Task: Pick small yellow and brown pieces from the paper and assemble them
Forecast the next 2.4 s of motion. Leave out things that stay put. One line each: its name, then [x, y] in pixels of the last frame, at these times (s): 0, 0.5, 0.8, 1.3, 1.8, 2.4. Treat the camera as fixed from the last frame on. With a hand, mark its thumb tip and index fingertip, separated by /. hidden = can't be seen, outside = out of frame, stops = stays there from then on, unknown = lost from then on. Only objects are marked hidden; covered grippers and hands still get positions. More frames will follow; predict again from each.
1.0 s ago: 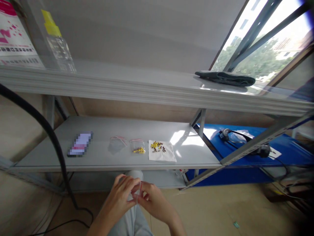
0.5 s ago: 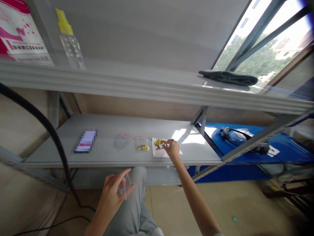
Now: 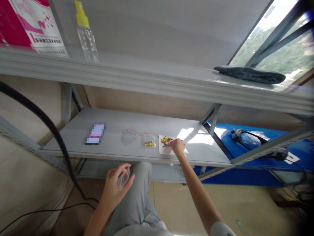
small clear zip bag: [124, 178] [129, 176] [134, 172] [129, 172] [127, 177] [135, 175]
small brown piece: [165, 145] [159, 143] [136, 173] hidden hidden hidden
small yellow piece: hidden hidden hidden hidden [164, 141] [144, 160]
left hand: [132, 176]/[130, 168] [135, 172]/[132, 172] [135, 173]/[137, 168] [135, 168]/[135, 168] [134, 173]/[135, 170] [141, 173]/[141, 172]
right hand: [170, 144]/[171, 144] [159, 144]/[160, 144] [137, 174]/[136, 171] [148, 156]/[146, 154] [163, 141]/[162, 142] [146, 159]/[145, 158]

